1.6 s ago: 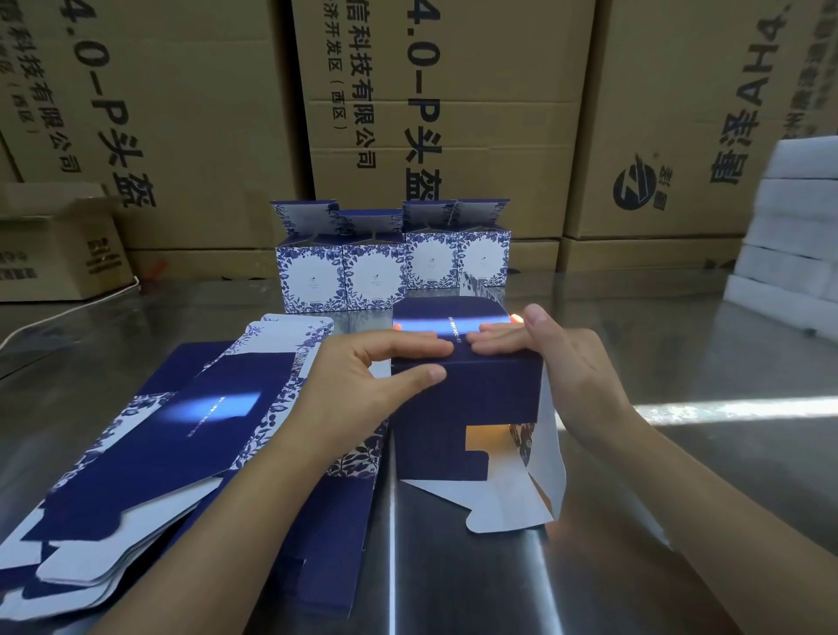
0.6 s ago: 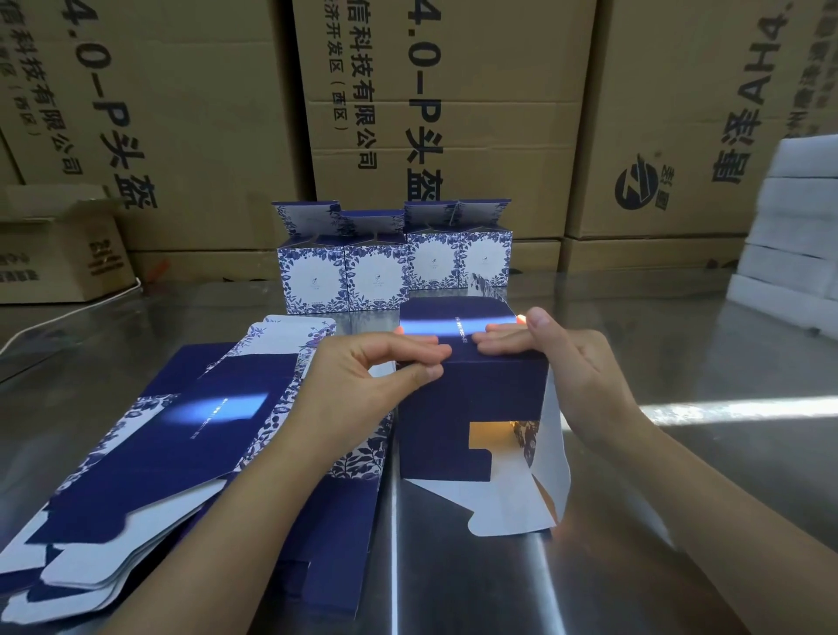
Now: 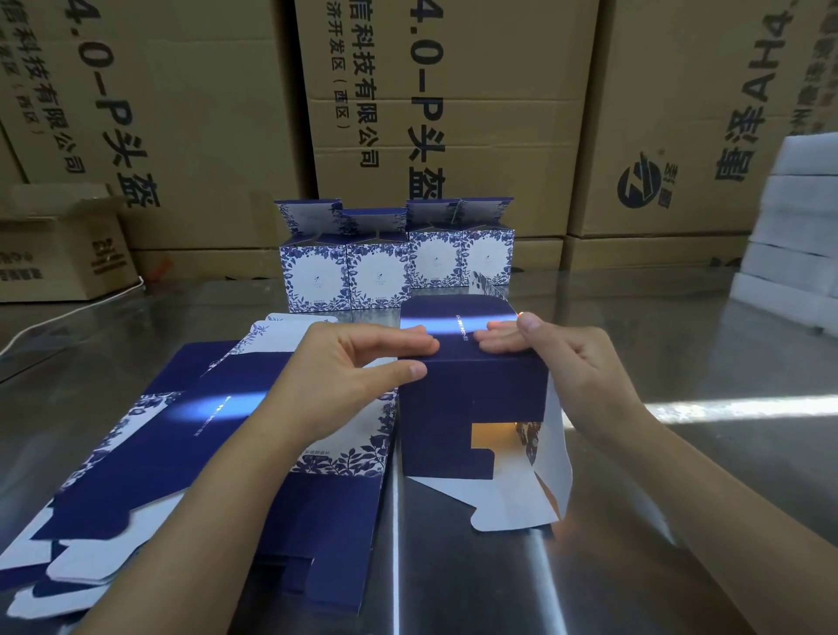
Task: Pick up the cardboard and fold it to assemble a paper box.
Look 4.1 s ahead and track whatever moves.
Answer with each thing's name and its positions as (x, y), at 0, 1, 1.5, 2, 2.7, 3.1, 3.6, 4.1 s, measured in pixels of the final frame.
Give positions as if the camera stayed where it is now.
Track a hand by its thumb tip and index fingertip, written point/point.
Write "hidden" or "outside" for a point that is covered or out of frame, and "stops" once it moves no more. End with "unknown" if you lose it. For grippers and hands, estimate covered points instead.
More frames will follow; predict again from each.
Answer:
navy blue paper box with floral pattern: (477, 398) (467, 394) (464, 388) (454, 386) (488, 335) (504, 340) (504, 355) (499, 376)
left hand: (422, 370)/(435, 344) (416, 359)/(429, 345) (398, 345)/(419, 339) (384, 354)/(415, 329) (421, 370)/(404, 293) (443, 389)/(439, 311) (423, 408)/(451, 338) (408, 377)/(446, 364)
right hand: (522, 314)/(481, 343) (528, 364)/(513, 344) (547, 347)/(530, 338) (539, 498)/(489, 380) (548, 316)/(534, 289) (586, 279)/(538, 290) (573, 286)/(529, 297) (546, 322)/(502, 344)

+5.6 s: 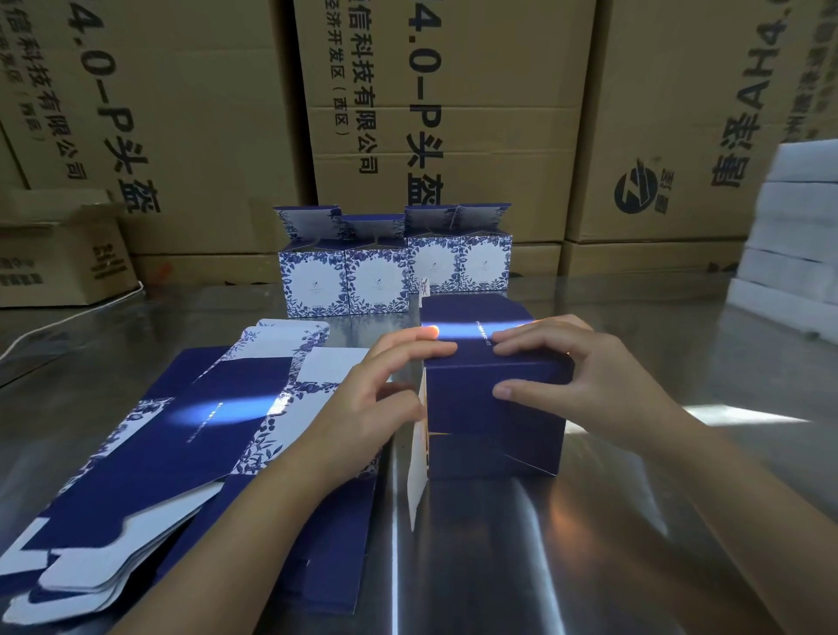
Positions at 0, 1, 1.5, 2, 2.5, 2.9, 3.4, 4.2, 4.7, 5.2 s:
left hand: (415, 409)/(461, 356) (436, 380)/(467, 347) (440, 384)/(469, 341) (440, 385)/(470, 344) (443, 384)/(467, 337) (445, 382)/(470, 339) (447, 385)/(476, 340) (449, 388)/(477, 341) stops
right hand: (497, 395)/(490, 358) (475, 380)/(477, 352) (469, 361)/(467, 357) (468, 362)/(467, 352) (462, 366)/(460, 353) (452, 363)/(457, 354) (471, 378)/(463, 361) (476, 379)/(473, 371) (481, 381)/(479, 362) (470, 373)/(471, 364)

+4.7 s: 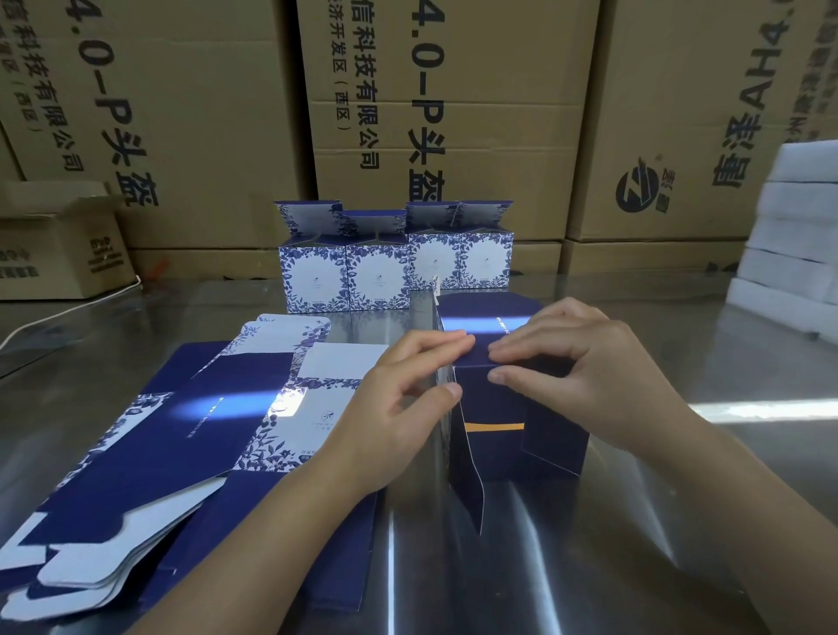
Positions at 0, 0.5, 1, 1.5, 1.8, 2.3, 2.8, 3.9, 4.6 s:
left hand: (454, 384)/(484, 339) (457, 386)/(485, 337) (456, 388)/(485, 337) (457, 387)/(484, 336) (457, 386)/(484, 338) (460, 386)/(483, 337) (460, 389)/(482, 337) (454, 389)/(480, 337) (425, 351)/(459, 342)
right hand: (487, 377)/(485, 358) (476, 369)/(476, 359) (471, 361)/(465, 356) (482, 380)/(479, 354) (485, 377)/(481, 359) (487, 379)/(485, 354) (492, 376)/(490, 362) (505, 377)/(505, 355) (498, 375)/(496, 349)

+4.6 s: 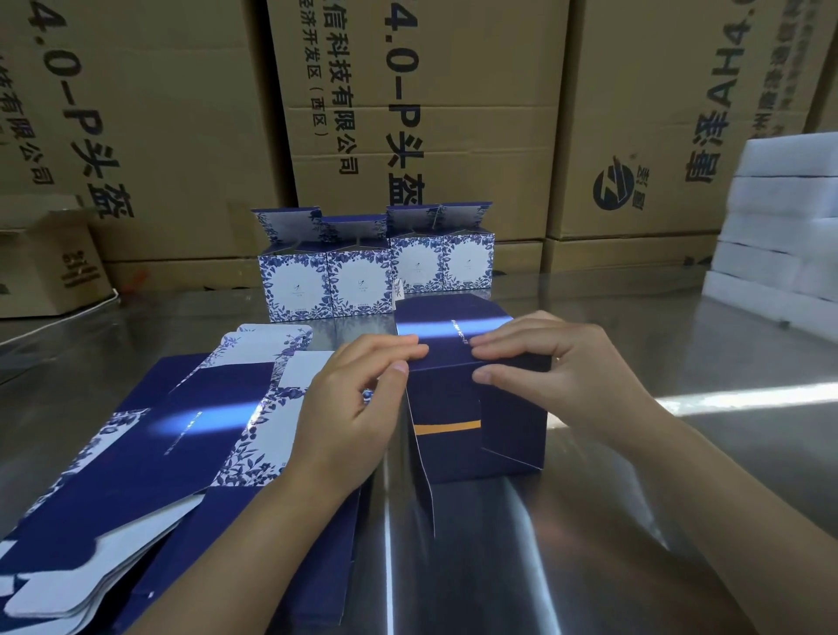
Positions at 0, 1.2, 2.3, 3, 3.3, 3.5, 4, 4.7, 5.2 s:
navy blue paper box with floral pattern: (471, 389) (463, 381) (460, 376) (458, 378) (456, 378) (456, 377) (456, 376) (457, 367) (467, 355)
left hand: (400, 357)/(434, 346) (394, 354)/(430, 347) (395, 359)/(431, 344) (409, 379)/(425, 343) (398, 377)/(422, 342) (400, 378)/(422, 340) (397, 377)/(421, 340) (382, 353)/(386, 298) (400, 357)/(431, 373)
right hand: (474, 377)/(471, 352) (480, 372)/(476, 352) (492, 365)/(489, 347) (487, 368)/(483, 351) (504, 362)/(495, 342) (501, 362)/(497, 347) (504, 357)/(501, 335) (516, 339)/(511, 327) (537, 323)/(524, 306)

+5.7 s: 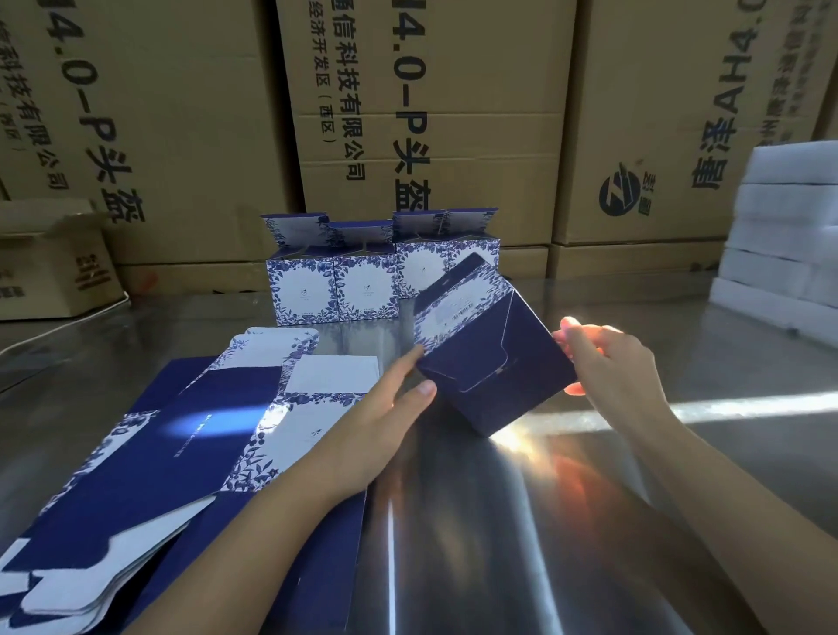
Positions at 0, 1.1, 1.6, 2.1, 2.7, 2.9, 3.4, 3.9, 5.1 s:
navy blue paper box with floral pattern: (491, 347) (468, 384) (469, 396) (471, 396) (470, 396) (470, 395) (468, 394) (464, 389) (459, 386)
left hand: (433, 382)/(434, 339) (415, 363)/(430, 376) (456, 393)/(460, 362) (457, 387)/(461, 361) (463, 376)/(470, 365) (456, 380)/(470, 360) (459, 380)/(468, 362) (439, 378)/(451, 361) (430, 377)/(441, 360)
right hand: (568, 317)/(555, 356) (498, 357)/(489, 363) (476, 391)/(465, 368) (467, 388)/(460, 367) (458, 383)/(455, 376) (466, 388)/(462, 367) (467, 385)/(458, 371) (492, 384)/(479, 361) (503, 377)/(495, 356)

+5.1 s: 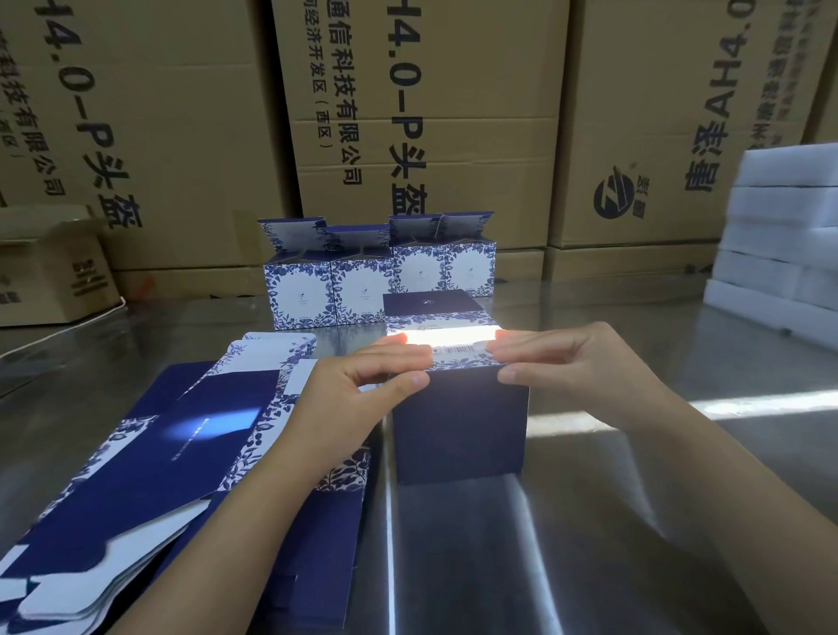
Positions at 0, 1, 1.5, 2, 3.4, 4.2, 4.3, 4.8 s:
navy blue paper box with floral pattern: (456, 389) (447, 383) (445, 380) (441, 380) (437, 375) (439, 370) (438, 369) (446, 368)
left hand: (426, 380)/(438, 363) (435, 405)/(425, 348) (436, 399)/(402, 344) (429, 385)/(391, 347) (395, 347)/(386, 341) (377, 357)/(383, 331) (379, 357)/(389, 342) (391, 365)/(400, 335)
right hand: (500, 379)/(491, 359) (468, 412)/(474, 338) (463, 390)/(478, 342) (459, 380)/(475, 340) (483, 339)/(481, 325) (484, 363)/(470, 321) (492, 356)/(475, 319) (508, 385)/(483, 311)

